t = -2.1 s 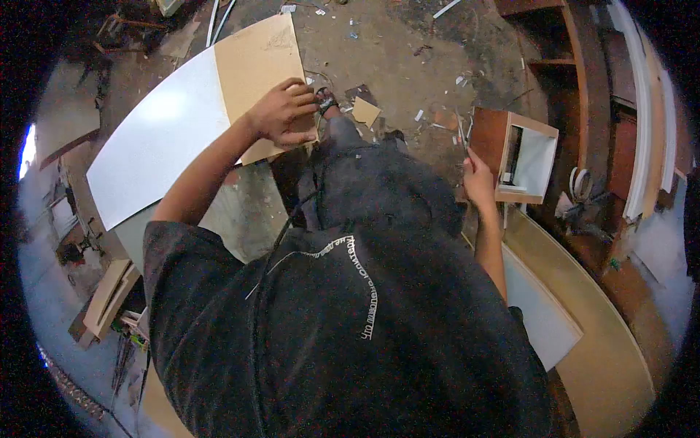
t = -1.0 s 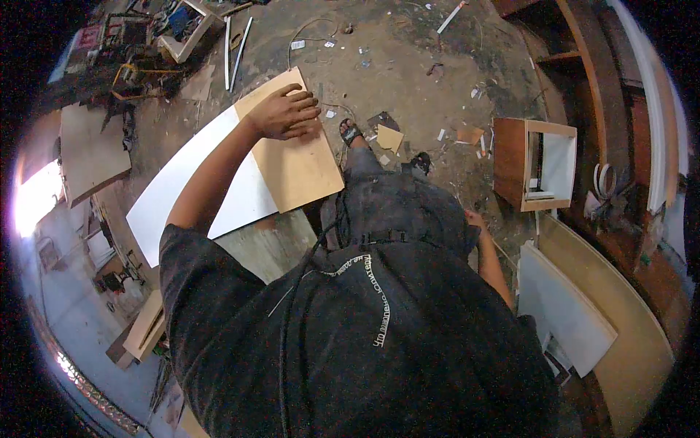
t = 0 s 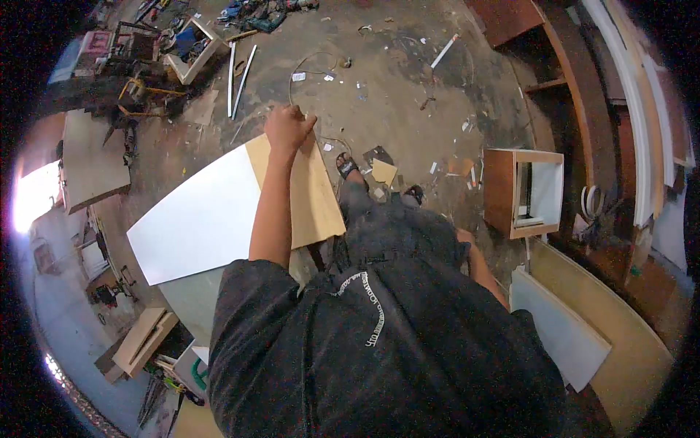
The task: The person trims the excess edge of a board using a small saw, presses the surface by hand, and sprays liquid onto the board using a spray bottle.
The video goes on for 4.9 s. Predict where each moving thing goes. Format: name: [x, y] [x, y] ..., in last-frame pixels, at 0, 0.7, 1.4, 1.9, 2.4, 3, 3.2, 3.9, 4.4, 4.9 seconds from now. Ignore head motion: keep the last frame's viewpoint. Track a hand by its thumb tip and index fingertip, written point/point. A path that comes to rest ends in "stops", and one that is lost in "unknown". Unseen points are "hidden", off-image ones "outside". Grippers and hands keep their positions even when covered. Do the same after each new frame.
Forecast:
wide white and tan board: [227, 210] [227, 210] [227, 210] [227, 210] [227, 210] [227, 210] [227, 210] [261, 211] [257, 217] [236, 222]
red-handled metal file: [452, 197] [446, 139] hidden hidden hidden [446, 91] [428, 78] [359, 115] [341, 208] [272, 103]
left hand: [311, 115]/[299, 118] [305, 202]/[272, 204] [338, 137]/[300, 132] [323, 231]/[309, 243] [339, 234]/[340, 237] [347, 231]/[340, 240] [345, 231]/[336, 243] [342, 224]/[341, 223] [355, 221]/[354, 218] [315, 225]/[321, 217]
right hand: [451, 234]/[453, 230] [449, 150]/[448, 152] [475, 140]/[474, 139] [467, 126]/[468, 127] [461, 125]/[461, 128] [455, 101]/[450, 99] [442, 91]/[439, 83] [396, 123]/[380, 112] [400, 201]/[373, 192] [302, 119]/[302, 105]

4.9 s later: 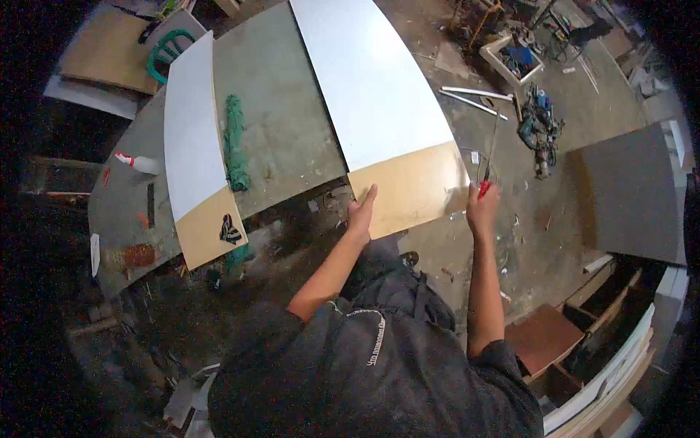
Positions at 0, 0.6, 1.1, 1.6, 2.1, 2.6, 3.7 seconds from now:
wide white and tan board: [377, 104] [367, 101] [340, 126] [354, 145] [342, 168] stops
red-handled metal file: [490, 159] [475, 163] [444, 198] [458, 198] [350, 251] [314, 235] hidden
left hand: [373, 187]/[376, 191] [349, 191]/[353, 198] [316, 235]/[316, 237] [348, 243]/[342, 242] [325, 186]/[329, 159] [317, 213]/[340, 197] unknown
right hand: [473, 183]/[484, 184] [450, 173]/[469, 172] [415, 226]/[430, 223] [443, 219]/[449, 216] [375, 291]/[369, 265] [331, 278]/[324, 250] unknown

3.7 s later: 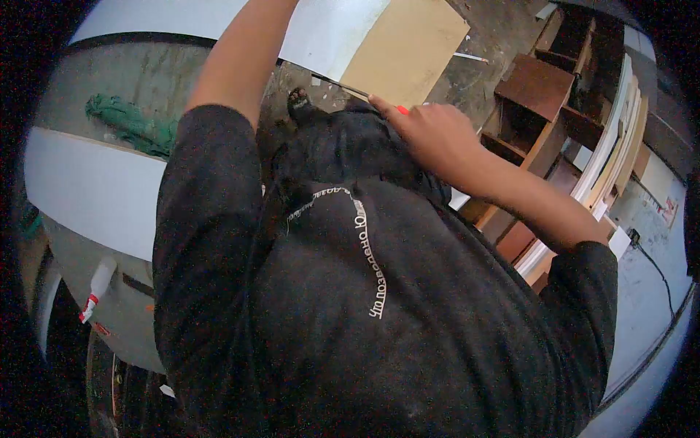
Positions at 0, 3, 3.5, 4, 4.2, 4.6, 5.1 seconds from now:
red-handled metal file: hidden hidden hidden [439, 122] [425, 129] [417, 138] [413, 116]

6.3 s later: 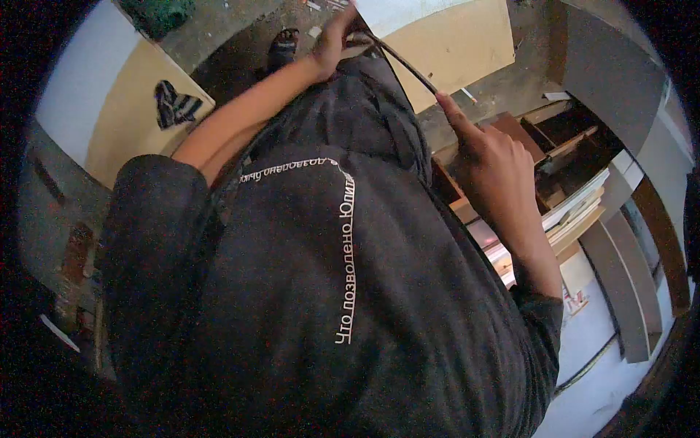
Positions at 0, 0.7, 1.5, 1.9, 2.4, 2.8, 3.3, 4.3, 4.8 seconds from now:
red-handled metal file: [410, 68] [414, 67] [412, 68] [427, 79] [430, 93] [435, 101] [468, 122] [487, 118] [459, 133]
left hand: [353, 5]/[371, 9] outside outside/[371, 6] outside/[364, 4] outside/[370, 4] outside [427, 51]/[428, 75] [427, 77]/[418, 84] [378, 66]/[368, 59]
right hand: [471, 147]/[442, 97] [452, 119]/[426, 77] [452, 103]/[422, 71] [469, 130]/[442, 93] [470, 142]/[450, 107] [468, 146]/[455, 117] [476, 147]/[473, 137] [497, 142]/[492, 125] [491, 165]/[473, 140]

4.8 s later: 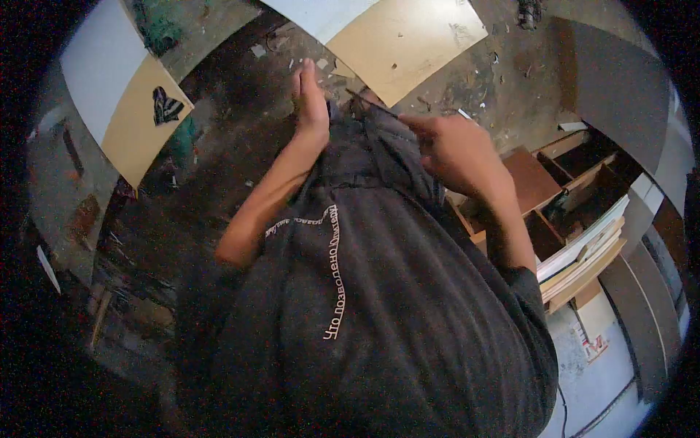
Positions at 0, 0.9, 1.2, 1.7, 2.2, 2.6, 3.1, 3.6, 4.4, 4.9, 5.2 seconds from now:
red-handled metal file: [383, 109] [374, 90] [382, 93] [376, 76] [403, 106] [440, 123] [438, 125] [469, 97] [475, 78] hidden hidden
left hand: [303, 60]/[314, 63] [328, 45]/[355, 45] [349, 21]/[356, 42] [346, 12]/[351, 28] [335, 34]/[340, 36] [337, 61]/[341, 57] [349, 66]/[353, 59] [349, 80]/[353, 69] [337, 72]/[340, 67] [334, 85]/[331, 78] [352, 93]/[355, 88]
right hand: [429, 142]/[404, 117] [426, 127]/[398, 101] [422, 124]/[399, 104] [423, 109]/[404, 87] [428, 131]/[414, 116] [456, 145]/[455, 135] [451, 147]/[449, 135] [478, 107]/[476, 101] [485, 89]/[483, 86] unknown

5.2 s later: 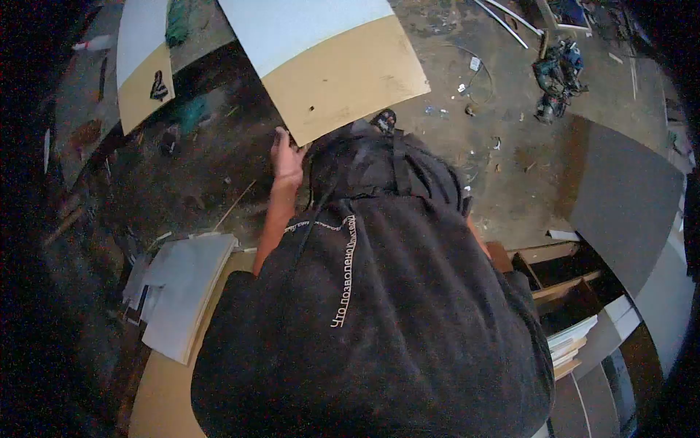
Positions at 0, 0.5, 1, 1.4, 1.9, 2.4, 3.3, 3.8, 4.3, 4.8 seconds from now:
left hand: [284, 128]/[292, 124] [297, 152]/[295, 149] [265, 162]/[264, 166] [307, 124]/[291, 99] [408, 105]/[398, 63] [416, 128]/[429, 89] [398, 133]/[398, 84] [409, 125]/[400, 79] [398, 129]/[392, 86] [411, 119]/[404, 75]

